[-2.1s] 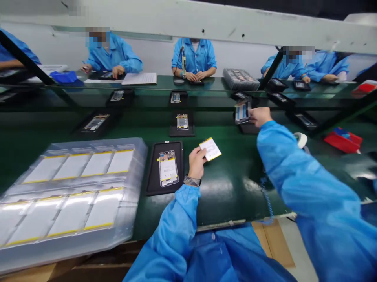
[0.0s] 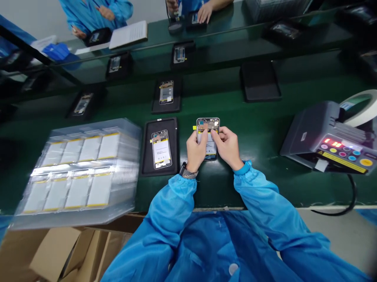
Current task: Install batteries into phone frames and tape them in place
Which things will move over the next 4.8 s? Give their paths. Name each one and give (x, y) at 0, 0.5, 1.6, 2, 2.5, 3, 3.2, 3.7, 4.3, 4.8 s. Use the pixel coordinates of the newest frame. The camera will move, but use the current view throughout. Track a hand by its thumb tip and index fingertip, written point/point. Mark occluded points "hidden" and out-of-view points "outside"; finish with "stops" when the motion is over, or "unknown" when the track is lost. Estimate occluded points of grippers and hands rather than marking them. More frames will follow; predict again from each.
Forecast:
white battery with yellow edges: (208, 143) (208, 144) (214, 146) (215, 145) (217, 140) (220, 141) stops
open phone frame: (208, 139) (208, 139) (214, 142) (216, 142) (216, 138) (219, 139) (222, 138) stops
small piece of white tape: (321, 165) (321, 165) (321, 165) (321, 165) (321, 165) (304, 166) (245, 157) (230, 152) stops
left hand: (209, 131)/(208, 134) (211, 132)/(208, 132) (214, 134)/(212, 136) (216, 135)/(214, 134) (217, 140)/(215, 134) (221, 141)/(218, 134) (225, 143)/(221, 134) stops
right hand: (211, 131)/(213, 136) (211, 133)/(214, 139) (214, 130)/(223, 141) (263, 153)/(261, 159) (328, 165)/(323, 173) (302, 165)/(303, 171) (246, 159)/(248, 163) (228, 153)/(232, 158) (227, 153)/(232, 158) (225, 154)/(235, 150)

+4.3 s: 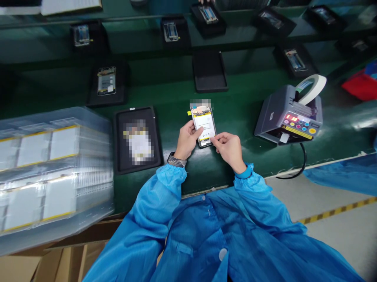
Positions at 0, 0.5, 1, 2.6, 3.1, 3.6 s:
white battery with yellow edges: (204, 127) (204, 126) (200, 123) (199, 71) (191, 75) (191, 75)
open phone frame: (203, 125) (203, 123) (200, 121) (199, 68) (190, 73) (190, 73)
left hand: (207, 128)/(203, 120) (205, 127)/(202, 119) (201, 125)/(198, 116) (196, 69)/(192, 68) unknown
right hand: (210, 138)/(214, 143) (208, 139)/(216, 135) (203, 131)/(209, 133) (207, 120)/(208, 123) (205, 124)/(210, 130) (205, 127)/(208, 130)

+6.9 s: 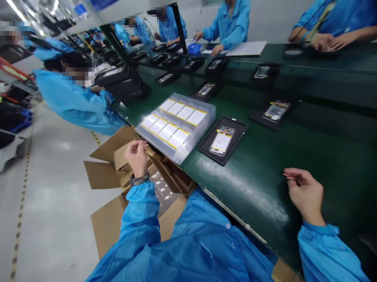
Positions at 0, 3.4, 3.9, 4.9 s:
white battery with yellow edges: hidden hidden (259, 150) (278, 160)
open phone frame: hidden (324, 118) (280, 157) (281, 158)
left hand: (140, 143)/(142, 142) (181, 137)/(180, 135) (256, 148)/(249, 146) (275, 160)/(265, 151)
right hand: (290, 179)/(286, 173) (323, 129)/(321, 127) (284, 167)/(284, 164) (290, 169)/(287, 167)

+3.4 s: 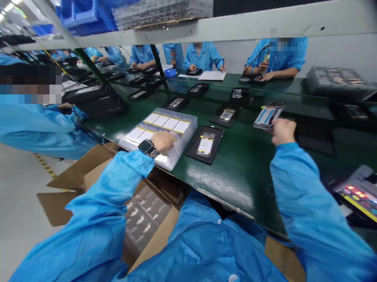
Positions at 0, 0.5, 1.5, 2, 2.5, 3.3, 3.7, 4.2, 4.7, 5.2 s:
white battery with yellow edges: hidden (234, 143) (249, 150) (250, 155) (244, 157) (244, 160) stops
open phone frame: (268, 118) (249, 147) (250, 148) (251, 152) (245, 154) (246, 156) stops
left hand: (171, 144)/(169, 142) (232, 142)/(227, 142) (247, 151)/(239, 146) (250, 155)/(243, 153) (249, 147)/(246, 151) (251, 150)/(246, 154) stops
right hand: (269, 124)/(268, 123) (253, 154)/(253, 153) (257, 154)/(256, 154) (254, 149)/(254, 150) (249, 151)/(248, 152) (250, 152)/(247, 156) stops

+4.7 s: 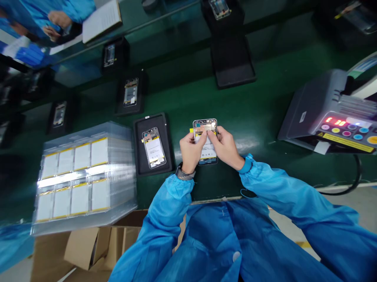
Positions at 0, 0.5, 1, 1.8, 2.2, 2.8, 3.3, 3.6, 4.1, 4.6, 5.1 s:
left hand: (209, 133)/(205, 136) (208, 132)/(204, 136) (209, 132)/(205, 135) (210, 133)/(206, 136) (208, 132)/(206, 134) (207, 132)/(205, 134) (207, 134)/(205, 135) (208, 135)/(206, 136) (207, 131)/(207, 132) (210, 133)/(208, 133) (215, 138)/(213, 131)
right hand: (208, 132)/(208, 135) (208, 132)/(207, 134) (207, 134)/(209, 136) (207, 134)/(209, 137) (208, 132)/(208, 134) (208, 134)/(209, 134) (209, 133)/(208, 133) (208, 132)/(210, 135) (208, 135)/(207, 136) (210, 135)/(210, 136) (213, 126)/(215, 130)

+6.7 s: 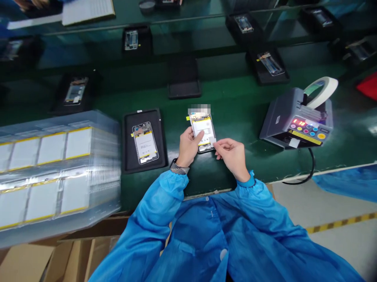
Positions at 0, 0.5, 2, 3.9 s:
white battery with yellow edges: (203, 132) (202, 131) (192, 125) (148, 80)
open phone frame: (203, 129) (201, 129) (192, 125) (147, 77)
small piece of white tape: (213, 141) (209, 140) (201, 136) hidden
left hand: (207, 131)/(202, 127) (205, 129)/(200, 126) (195, 126)/(191, 121) (15, 216)/(18, 206)
right hand: (212, 143)/(216, 146) (209, 141)/(212, 145) (196, 138)/(202, 133) unknown

